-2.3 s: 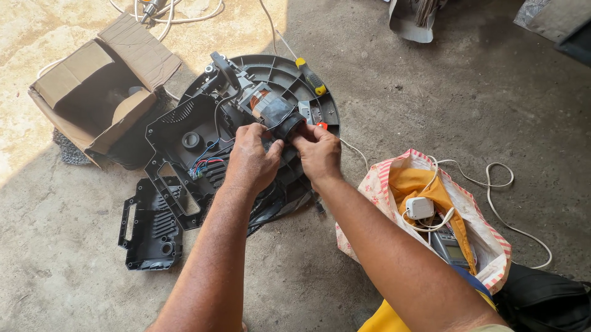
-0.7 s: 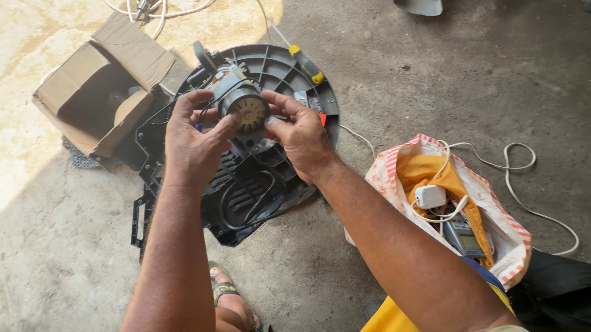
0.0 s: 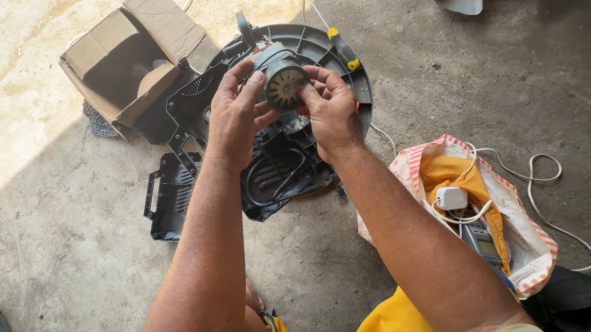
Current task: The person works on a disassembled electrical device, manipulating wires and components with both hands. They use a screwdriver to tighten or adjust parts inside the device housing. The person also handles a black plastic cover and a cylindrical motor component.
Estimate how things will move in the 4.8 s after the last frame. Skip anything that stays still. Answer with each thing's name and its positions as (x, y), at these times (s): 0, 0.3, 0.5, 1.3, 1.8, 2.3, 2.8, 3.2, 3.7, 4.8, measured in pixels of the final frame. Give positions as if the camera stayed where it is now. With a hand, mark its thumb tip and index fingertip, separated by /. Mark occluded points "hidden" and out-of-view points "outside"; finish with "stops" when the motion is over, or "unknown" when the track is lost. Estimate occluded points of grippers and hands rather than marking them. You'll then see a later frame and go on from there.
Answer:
left hand: (256, 76)/(250, 63) (260, 81)/(251, 63) (259, 81)/(250, 64) (261, 83)/(252, 67) (251, 80)/(245, 69) (253, 83)/(243, 71) (256, 84)/(245, 72) (257, 85)/(246, 73) stops
right hand: (300, 81)/(301, 70) (296, 81)/(301, 74) (294, 81)/(301, 74) (279, 92)/(301, 80) (287, 95)/(295, 67) (283, 100)/(294, 69) (294, 86)/(295, 73) (287, 87)/(295, 72) (286, 94)/(303, 76) (299, 96)/(302, 75)

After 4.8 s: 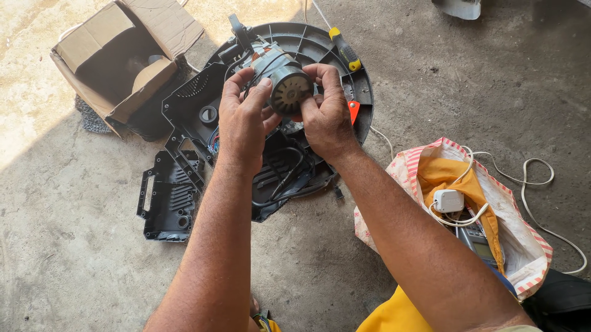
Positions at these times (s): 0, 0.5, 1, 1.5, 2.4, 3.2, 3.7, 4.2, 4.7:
cylindrical motor and pump assembly: (276, 72) (277, 74) (275, 74) (273, 72) (273, 73) (280, 79) (291, 95) (299, 101) (290, 87)
left hand: (263, 83)/(250, 71) (264, 83)/(253, 71) (263, 83)/(252, 72) (260, 84)/(246, 71) (261, 86)/(248, 74) (270, 97)/(263, 82) (273, 124)/(276, 117) (290, 163)/(292, 145) (266, 134)/(265, 119)
right hand: (302, 93)/(305, 72) (282, 103)/(304, 76) (300, 92)/(305, 78) (294, 107)/(301, 74) (300, 94)/(302, 74) (306, 114)/(317, 84) (310, 140)/(337, 100) (312, 144)/(331, 111) (330, 94)/(325, 101)

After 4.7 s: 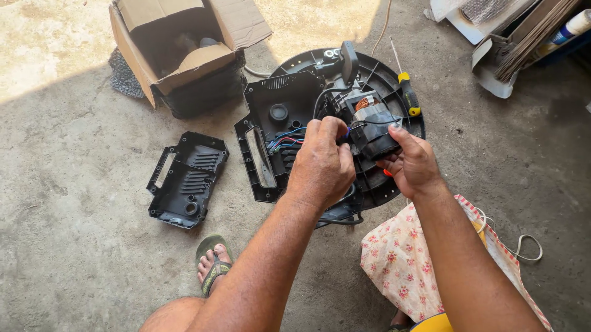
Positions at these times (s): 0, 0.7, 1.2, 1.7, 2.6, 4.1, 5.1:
cylindrical motor and pump assembly: (368, 111) (370, 109) (365, 113) (358, 121) (350, 117) stops
left hand: (342, 147)/(342, 133) (351, 151)/(350, 124) (358, 154)/(344, 130) (358, 167)/(340, 143) (373, 172)/(360, 157) (342, 179)/(335, 137) (340, 178)/(336, 139)
right hand: (396, 127)/(384, 131) (401, 120)/(384, 121) (386, 126)/(371, 123) (367, 147)/(375, 128) (362, 150)/(361, 131) (350, 173)/(363, 130) (346, 171)/(355, 138)

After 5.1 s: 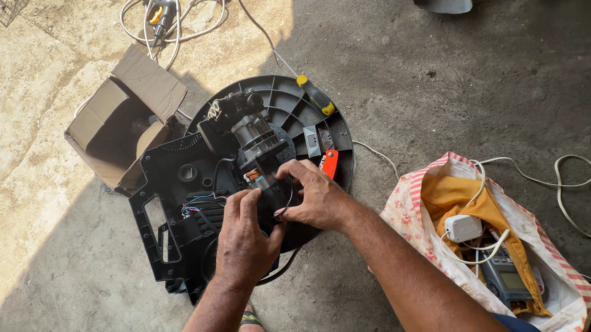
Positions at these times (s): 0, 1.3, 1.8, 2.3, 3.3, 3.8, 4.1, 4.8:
cylindrical motor and pump assembly: (264, 159) (264, 157) (264, 159) (265, 160) (265, 160) (261, 157) (260, 153) (252, 155)
left hand: (282, 224)/(256, 190) (283, 223)/(254, 188) (286, 224)/(257, 189) (285, 226)/(256, 189) (285, 224)/(257, 188) (285, 224)/(254, 184) (277, 213)/(261, 193) (277, 206)/(245, 180)
right hand: (280, 219)/(280, 177) (289, 217)/(280, 188) (293, 201)/(279, 187) (292, 196)/(289, 179) (291, 171)/(288, 166) (293, 178)/(296, 166) (293, 185)/(290, 170) (296, 185)/(290, 172)

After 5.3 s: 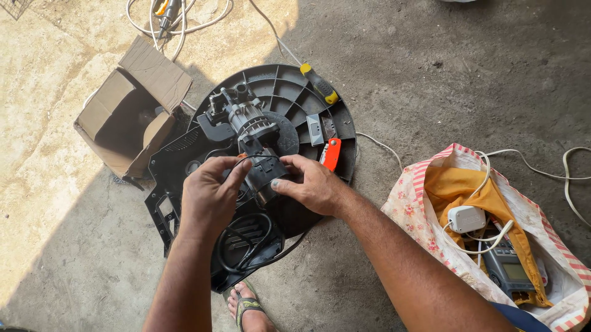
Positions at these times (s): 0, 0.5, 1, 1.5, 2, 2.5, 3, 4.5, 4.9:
cylindrical motor and pump assembly: (255, 143) (257, 140) (255, 141) (253, 142) (257, 141) (258, 139) (258, 138) (262, 149) (277, 147)
large black plastic housing with wiring: (177, 189) (173, 191) (165, 203) stops
left hand: (249, 164)/(248, 166) (254, 151)/(248, 155) (256, 160)/(258, 162) (247, 163)/(241, 155) (242, 160)/(239, 161) (257, 166)/(243, 167) (261, 163)/(247, 165) (270, 171)/(254, 167) (287, 202)/(270, 198)
right hand: (272, 184)/(280, 160) (252, 192)/(289, 149) (250, 203)/(285, 152) (257, 201)/(285, 151) (262, 191)/(288, 148) (274, 160)/(271, 160) (281, 160)/(273, 158) (313, 148)/(308, 144) (546, 161)/(534, 169)

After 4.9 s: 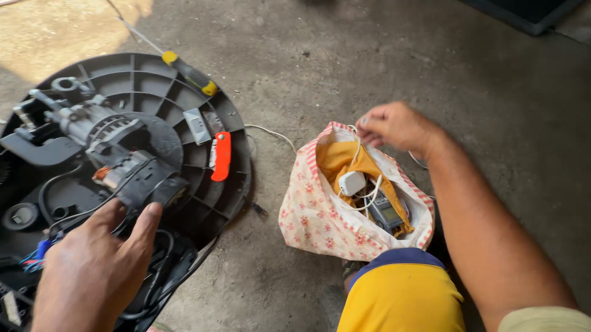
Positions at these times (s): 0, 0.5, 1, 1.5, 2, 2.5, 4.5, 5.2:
cylindrical motor and pump assembly: (115, 157) (152, 194) stops
white power adapter with cord: (352, 183) (352, 183) (364, 184) (388, 191) (388, 191) (388, 191) hidden hidden
yellow cloth: (349, 159) (349, 159) (349, 159) (336, 152) (331, 156) (329, 159) (303, 202) (327, 230)
floral bag with red striped trim: (351, 198) (351, 198) (352, 190) (344, 192) (345, 192) (346, 190) outside outside
grey handheld meter: (384, 212) (377, 206) hidden hidden hidden (351, 215) hidden hidden
left hand: (153, 217)/(131, 220) (311, 244)/(302, 238) (352, 198)/(348, 199) (325, 189)/(309, 165) (327, 194)/(305, 161) (301, 190)/(290, 178) (303, 229)/(290, 191) (279, 204)/(294, 200)
right hand: (365, 124)/(360, 131) (375, 198)/(367, 191) (381, 172)/(374, 160) (348, 179)/(340, 158) (353, 176)/(345, 164) (349, 185)/(347, 176) unknown

